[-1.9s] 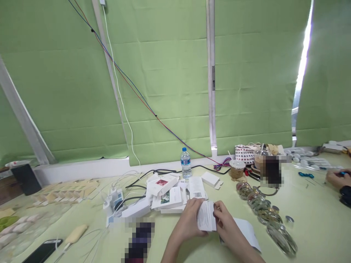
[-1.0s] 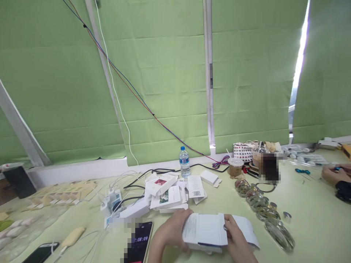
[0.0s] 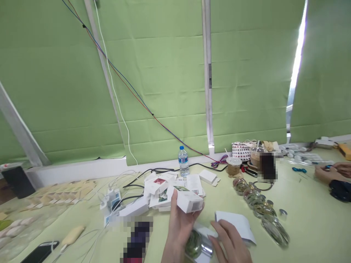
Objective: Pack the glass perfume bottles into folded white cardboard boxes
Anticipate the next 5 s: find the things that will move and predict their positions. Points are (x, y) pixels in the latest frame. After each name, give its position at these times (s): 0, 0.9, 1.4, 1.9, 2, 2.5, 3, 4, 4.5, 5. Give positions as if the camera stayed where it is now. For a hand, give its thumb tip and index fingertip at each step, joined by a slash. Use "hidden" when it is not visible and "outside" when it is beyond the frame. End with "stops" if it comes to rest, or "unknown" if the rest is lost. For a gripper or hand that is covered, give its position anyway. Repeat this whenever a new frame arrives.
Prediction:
white carton with green flower picture: (188, 200) (217, 178) (225, 180) stops
white cardboard inner box: (204, 243) (201, 246) (201, 240) (202, 231) (201, 230) (202, 168) stops
round glass perfume bottle: (194, 244) (195, 242) (195, 241) (191, 240) (191, 241) (216, 236) (226, 236) (248, 238) (274, 246) (277, 254)
round glass perfume bottle: (276, 231) (276, 231) (276, 231) (276, 231) (276, 231) (276, 231) (276, 231) (276, 229) (271, 220) (275, 230)
silver bottle cap with dark inside: (207, 249) hidden hidden hidden hidden hidden (240, 245) (296, 242) (287, 225) (288, 235)
left hand: (177, 190)/(189, 188) (203, 215)/(195, 189) (198, 221)/(203, 218) (197, 211)/(200, 219) (197, 209)/(198, 218) (208, 174)/(200, 159) outside/(232, 227) (257, 237)/(245, 225) (283, 250)/(263, 237) outside/(265, 248)
right hand: (214, 237)/(208, 225) (223, 188)/(229, 178) (205, 258)/(196, 257) (190, 259)/(184, 227) (192, 262)/(186, 230) (213, 247)/(212, 216) (234, 251)/(223, 219) (302, 240)/(289, 231) (280, 224)/(274, 216) (286, 240)/(287, 238)

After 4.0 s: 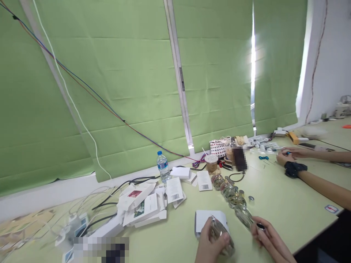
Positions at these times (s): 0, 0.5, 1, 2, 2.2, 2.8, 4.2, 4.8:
round glass perfume bottle: (222, 236) (244, 236) (246, 245) (251, 223) (251, 223) (247, 214) (242, 207) (242, 207)
round glass perfume bottle: (246, 219) (243, 211) (246, 220) (230, 206) (231, 206) (238, 201) stops
silver bottle cap with dark inside: (261, 227) (255, 212) (256, 221) (261, 202) stops
left hand: (228, 234)/(221, 223) (251, 239)/(236, 230) (251, 253)/(238, 241) (244, 228)/(246, 217) (247, 227)/(245, 217) (231, 208)/(235, 202) (199, 206)/(204, 208) (218, 245)/(210, 226)
right hand: (264, 225)/(256, 218) (250, 213)/(246, 207) (255, 227)/(255, 225) (261, 204)/(257, 200) (260, 205)/(257, 202) (252, 217)/(246, 209) (220, 224)/(213, 224) (222, 226)/(217, 228)

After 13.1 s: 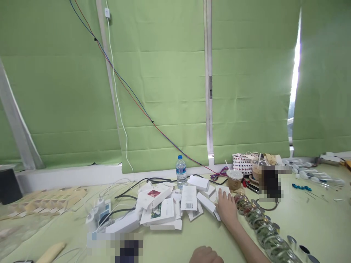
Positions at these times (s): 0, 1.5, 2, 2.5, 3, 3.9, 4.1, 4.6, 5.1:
white carton with green flower picture: (223, 194) (196, 205) (187, 207) (193, 215) (198, 207) (195, 206) stops
right hand: (219, 202)/(219, 190) (210, 199)/(204, 210) (202, 214)/(202, 226) (211, 235)/(203, 224) (213, 215)/(208, 207) (211, 223)/(204, 202) (212, 228)/(205, 201) (212, 217)/(206, 205) (210, 219)/(204, 203)

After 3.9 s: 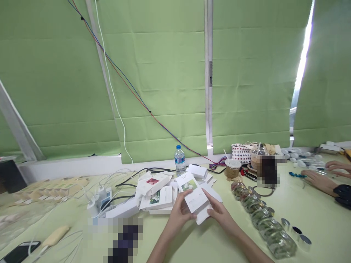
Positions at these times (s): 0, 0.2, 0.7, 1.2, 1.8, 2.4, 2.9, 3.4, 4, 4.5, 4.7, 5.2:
left hand: (197, 216)/(192, 192) (197, 217)/(191, 193) (192, 214)/(191, 189) (191, 204)/(189, 191) (196, 214)/(190, 193) (197, 216)/(191, 194) (202, 224)/(192, 195) (200, 219)/(192, 195) (196, 211)/(191, 195) (198, 213)/(191, 196) (199, 217)/(191, 196) (198, 213)/(191, 196)
right hand: (208, 208)/(202, 189) (208, 212)/(202, 188) (209, 203)/(203, 192) (207, 204)/(201, 190) (207, 202)/(202, 191) (208, 202)/(202, 194) stops

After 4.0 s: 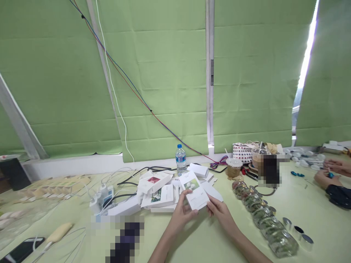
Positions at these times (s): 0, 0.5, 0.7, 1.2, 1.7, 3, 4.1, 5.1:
white carton with green flower picture: (194, 191) (194, 191) (194, 191) (194, 191) (195, 191) (196, 192) (199, 196) (209, 206)
left hand: (197, 210)/(192, 193) (199, 211)/(192, 194) (200, 215)/(192, 194) (199, 211)/(192, 194) (199, 212)/(192, 195) (202, 215)/(193, 196) (197, 206)/(193, 196) (200, 218)/(200, 206)
right hand: (208, 201)/(201, 192) (209, 201)/(202, 193) (208, 200)/(202, 193) (209, 200)/(202, 194) (207, 204)/(204, 188) (210, 201)/(204, 188) (210, 200)/(203, 190) (214, 195)/(207, 196)

